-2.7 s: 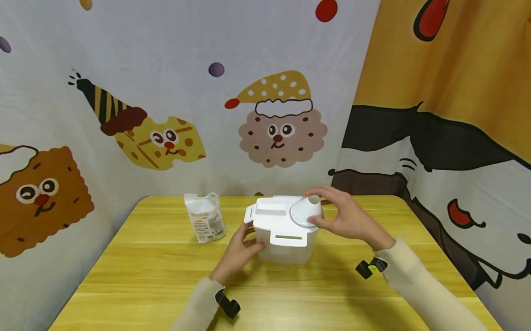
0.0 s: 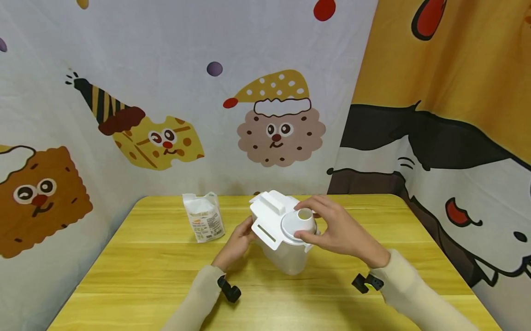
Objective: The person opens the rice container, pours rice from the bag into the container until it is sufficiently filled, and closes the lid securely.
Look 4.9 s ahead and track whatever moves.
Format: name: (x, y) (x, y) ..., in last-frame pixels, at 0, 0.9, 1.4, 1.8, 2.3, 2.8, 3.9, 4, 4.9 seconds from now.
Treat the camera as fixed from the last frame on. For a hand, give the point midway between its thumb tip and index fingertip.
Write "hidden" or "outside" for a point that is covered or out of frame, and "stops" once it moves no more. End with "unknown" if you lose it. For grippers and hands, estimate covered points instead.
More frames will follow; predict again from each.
right hand: (297, 225) (301, 236) (302, 233) (304, 232) (307, 232) (307, 232) (308, 230) (308, 230) (307, 236)

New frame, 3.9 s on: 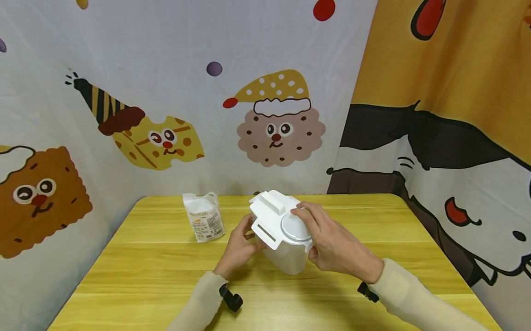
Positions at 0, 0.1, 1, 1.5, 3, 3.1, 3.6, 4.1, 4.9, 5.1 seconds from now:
right hand: (308, 230) (308, 230) (307, 235) (303, 229) (281, 197) (277, 198) (272, 202) (272, 203) (275, 194) (280, 189)

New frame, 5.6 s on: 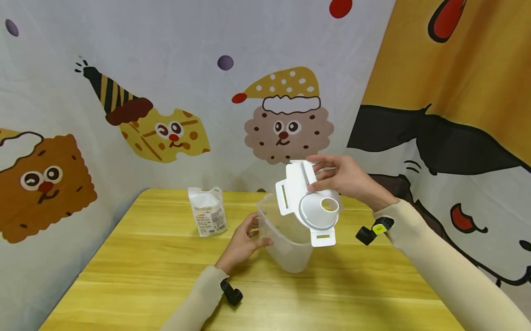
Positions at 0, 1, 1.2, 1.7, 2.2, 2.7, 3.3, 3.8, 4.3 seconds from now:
white latching lid with spout: (309, 200) (350, 206) (353, 211) (352, 227) (352, 238) (352, 240) stops
right hand: (309, 174) (357, 182) (359, 189) (357, 206) (354, 218) (352, 222) (353, 218) (348, 213) (332, 219)

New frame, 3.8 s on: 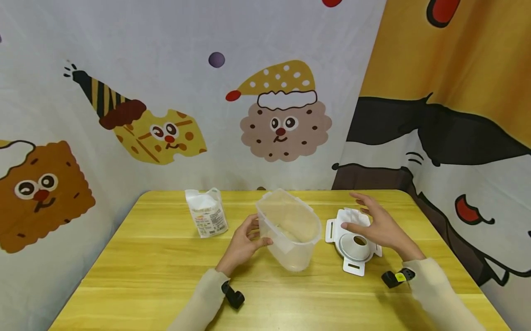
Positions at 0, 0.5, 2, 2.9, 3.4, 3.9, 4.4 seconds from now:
left hand: (270, 228) (270, 228) (267, 228) (246, 218) (218, 200) (195, 197) (201, 207)
right hand: (349, 210) (332, 217) (305, 230) stops

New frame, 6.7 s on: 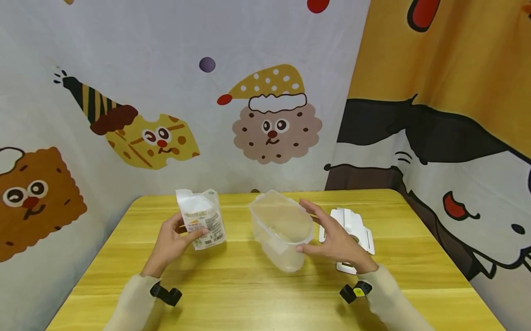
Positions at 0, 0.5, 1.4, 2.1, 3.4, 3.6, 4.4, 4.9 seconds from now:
white printed rice bag: (202, 219) (199, 212) (209, 208) (216, 212) (227, 213) (228, 214) (231, 212) (232, 213)
left hand: (205, 223) (201, 218) (211, 213) (218, 218) (223, 210) (221, 210) (223, 215) (224, 214)
right hand: (300, 225) (290, 220) (243, 220) (221, 226) (224, 228) (224, 228) stops

